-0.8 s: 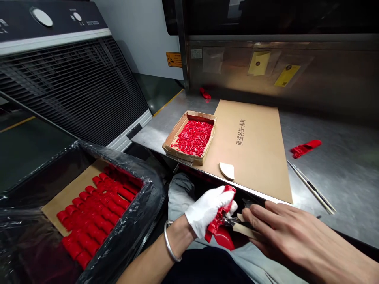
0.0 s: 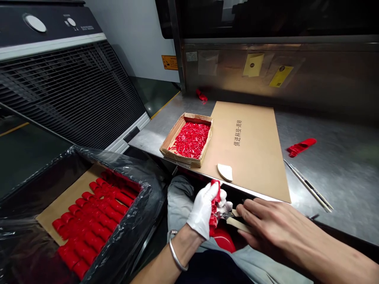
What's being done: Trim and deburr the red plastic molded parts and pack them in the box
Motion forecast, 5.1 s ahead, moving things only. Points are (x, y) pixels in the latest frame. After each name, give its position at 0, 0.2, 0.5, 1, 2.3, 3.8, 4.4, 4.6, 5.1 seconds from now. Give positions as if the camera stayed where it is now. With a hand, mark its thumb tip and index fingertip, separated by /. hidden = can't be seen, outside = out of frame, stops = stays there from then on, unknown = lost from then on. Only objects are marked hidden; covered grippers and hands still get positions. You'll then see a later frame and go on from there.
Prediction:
red plastic molded part: (214, 209) (214, 209) (213, 207) (200, 205) (177, 198) (238, 201) (239, 204) (236, 203) (232, 198)
cream-handled cutting pliers: (236, 219) (237, 219) (234, 217) (218, 211) (196, 199) (277, 222) (270, 226) (263, 223) (262, 217)
left hand: (222, 181)/(219, 191) (222, 182)/(222, 189) (216, 178)/(216, 187) (203, 177)/(205, 184) (179, 173)/(184, 174) (247, 174)/(244, 164) (251, 177)/(247, 182) (250, 177)/(242, 183) (240, 171)/(242, 181)
right hand: (241, 226)/(244, 224) (243, 227)/(244, 219) (240, 220)/(240, 219) (226, 217)/(226, 212) (198, 207)/(206, 208) (287, 233)/(274, 208) (280, 231)/(263, 205) (273, 226)/(260, 203) (282, 227)/(261, 205)

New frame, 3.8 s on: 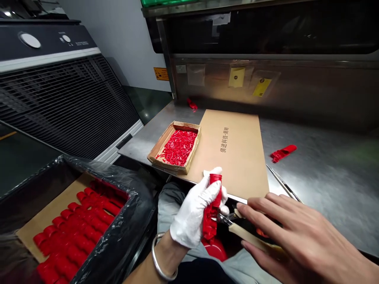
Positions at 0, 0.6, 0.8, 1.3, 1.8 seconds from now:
cream-handled cutting pliers: (242, 227) (237, 231) (233, 229) (231, 223) (307, 148)
left hand: (219, 182)/(221, 172) (223, 184)/(221, 189) (222, 185)/(218, 190) (215, 179)/(218, 189) unknown
right hand: (250, 237)/(240, 213) (245, 236)/(234, 211) (242, 232)/(233, 209) (246, 232)/(233, 211) (301, 149)/(301, 154)

